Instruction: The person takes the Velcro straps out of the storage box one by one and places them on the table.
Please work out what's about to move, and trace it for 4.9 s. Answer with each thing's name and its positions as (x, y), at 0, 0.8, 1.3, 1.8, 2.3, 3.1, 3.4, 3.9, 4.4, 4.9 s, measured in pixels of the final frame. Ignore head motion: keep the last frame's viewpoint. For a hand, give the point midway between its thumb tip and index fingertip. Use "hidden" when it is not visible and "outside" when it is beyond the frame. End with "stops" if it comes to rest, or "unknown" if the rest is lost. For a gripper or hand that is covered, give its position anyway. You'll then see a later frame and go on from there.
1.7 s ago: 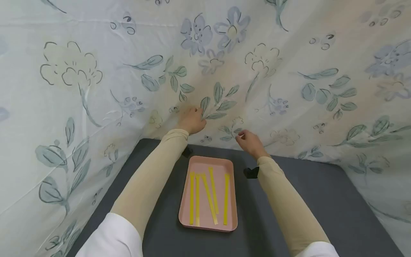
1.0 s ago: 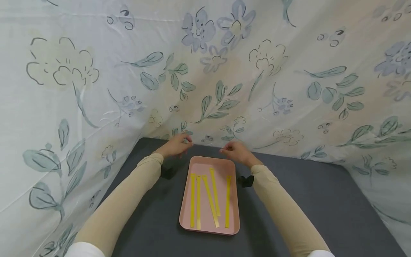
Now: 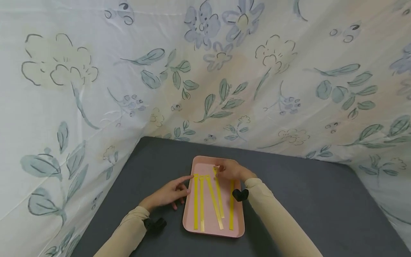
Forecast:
yellow Velcro strap: (220, 193) (219, 193) (218, 193) (219, 188) (220, 180) (220, 162) (222, 156) (229, 148) (241, 144) (260, 145)
right hand: (216, 170) (215, 173) (217, 178) (218, 173) (218, 163) (222, 150) (225, 143) (232, 135) (246, 129) (266, 129)

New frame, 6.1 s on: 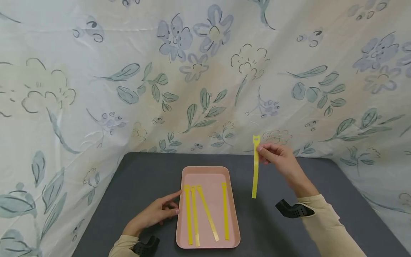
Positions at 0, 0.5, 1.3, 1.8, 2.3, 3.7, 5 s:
yellow Velcro strap: (256, 167) (254, 187) (240, 198) (240, 198) (239, 196) (241, 199) (231, 208)
right hand: (258, 150) (253, 163) (247, 180) (246, 179) (244, 181) (245, 186) (246, 164)

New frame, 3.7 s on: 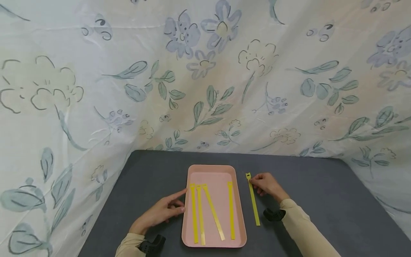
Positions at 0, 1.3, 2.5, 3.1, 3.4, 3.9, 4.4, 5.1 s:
yellow Velcro strap: (253, 199) (249, 210) stops
right hand: (252, 184) (253, 162) (233, 118) (215, 132) (209, 144) (207, 161) (205, 176) (204, 189)

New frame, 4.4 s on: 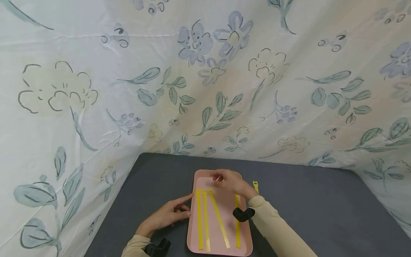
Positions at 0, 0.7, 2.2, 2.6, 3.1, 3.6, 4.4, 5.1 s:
yellow Velcro strap: (220, 218) (219, 219) (214, 213) (216, 207) (216, 197) (216, 185) (223, 173) (234, 167)
right hand: (212, 180) (211, 193) (214, 193) (215, 187) (216, 178) (218, 172) (226, 159) (238, 151)

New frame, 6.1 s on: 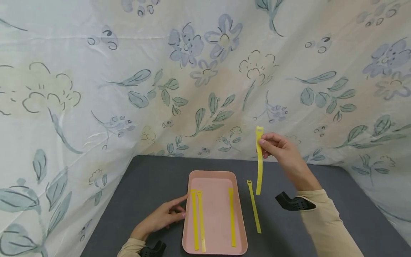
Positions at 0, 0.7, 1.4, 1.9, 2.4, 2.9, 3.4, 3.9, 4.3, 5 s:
yellow Velcro strap: (260, 161) (280, 175) hidden (267, 185) (264, 191) (263, 193) (262, 197) (261, 207) (260, 207) (260, 200)
right hand: (260, 143) (275, 153) (272, 169) (267, 178) (264, 183) (265, 187) (265, 189) (265, 191) (265, 191) (265, 181)

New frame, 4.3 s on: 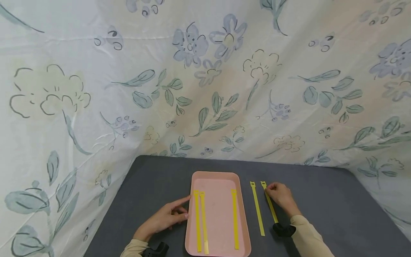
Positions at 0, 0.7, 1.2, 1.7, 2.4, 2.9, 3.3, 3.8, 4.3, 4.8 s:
right hand: (269, 191) (268, 181) (262, 150) (251, 134) (227, 136) (215, 149) (209, 163) (207, 174) (206, 191) (205, 196)

